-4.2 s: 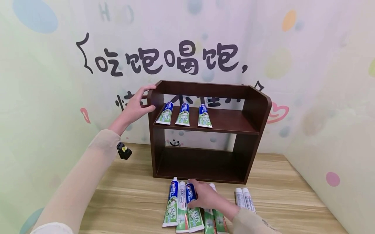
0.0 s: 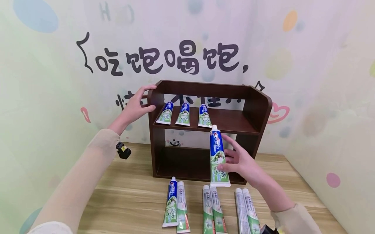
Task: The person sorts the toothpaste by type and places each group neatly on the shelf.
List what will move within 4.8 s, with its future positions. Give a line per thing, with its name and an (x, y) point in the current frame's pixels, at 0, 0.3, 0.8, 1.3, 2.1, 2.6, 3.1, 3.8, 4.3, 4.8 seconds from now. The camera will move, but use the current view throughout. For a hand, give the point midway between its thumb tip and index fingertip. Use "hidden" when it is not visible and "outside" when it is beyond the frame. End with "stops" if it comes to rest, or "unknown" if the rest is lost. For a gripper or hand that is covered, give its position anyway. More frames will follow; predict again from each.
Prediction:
blue and green Crest toothpaste tube: (218, 157) (223, 145) (228, 130) (229, 118) (227, 111) (226, 112) (226, 114) (224, 117) stops
right hand: (219, 149) (225, 137) (229, 123) (232, 112) (228, 105) (225, 107) (225, 109) (223, 114) stops

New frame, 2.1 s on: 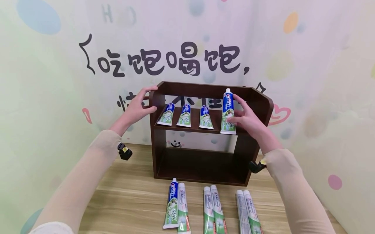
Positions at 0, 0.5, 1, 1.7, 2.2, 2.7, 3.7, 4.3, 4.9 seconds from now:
right hand: (229, 106) (226, 108) (226, 111) (224, 115) stops

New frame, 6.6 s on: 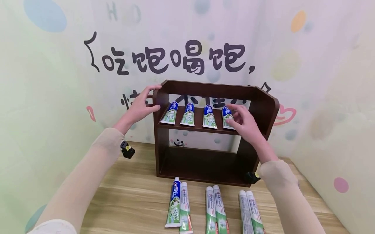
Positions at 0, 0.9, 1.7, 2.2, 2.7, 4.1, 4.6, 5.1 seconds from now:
right hand: (226, 113) (197, 137) (181, 158) (178, 167) (174, 177) (176, 194) (173, 193) (167, 194)

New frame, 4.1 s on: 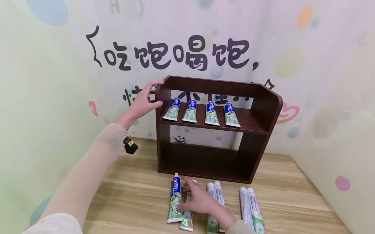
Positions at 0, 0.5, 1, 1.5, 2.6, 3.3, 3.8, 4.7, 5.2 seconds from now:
blue and green Crest toothpaste tube: (176, 198) (175, 199) (172, 199) (172, 199) (175, 190) (184, 179) (193, 172) (223, 148) (240, 136)
right hand: (178, 190) (174, 189) (168, 190) (167, 191) (176, 186) (185, 181) (194, 174) (223, 156) (240, 143)

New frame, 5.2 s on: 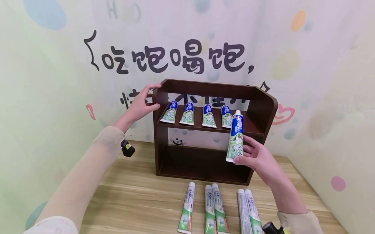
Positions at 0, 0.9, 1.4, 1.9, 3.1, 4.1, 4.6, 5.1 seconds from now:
blue and green Crest toothpaste tube: (236, 137) (251, 126) (253, 124) (251, 124) (249, 123) (247, 120) stops
right hand: (236, 145) (252, 135) (255, 133) (253, 132) (253, 129) (247, 126) stops

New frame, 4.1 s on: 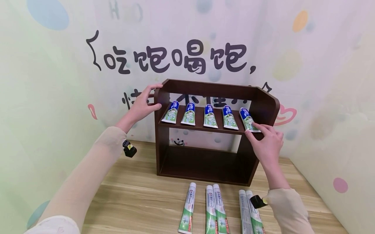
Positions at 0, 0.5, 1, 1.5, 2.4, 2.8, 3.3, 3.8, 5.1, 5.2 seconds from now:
right hand: (249, 126) (248, 125) (248, 125) (248, 125) (254, 138) (253, 148) (253, 161) (252, 171) (251, 204) (250, 205)

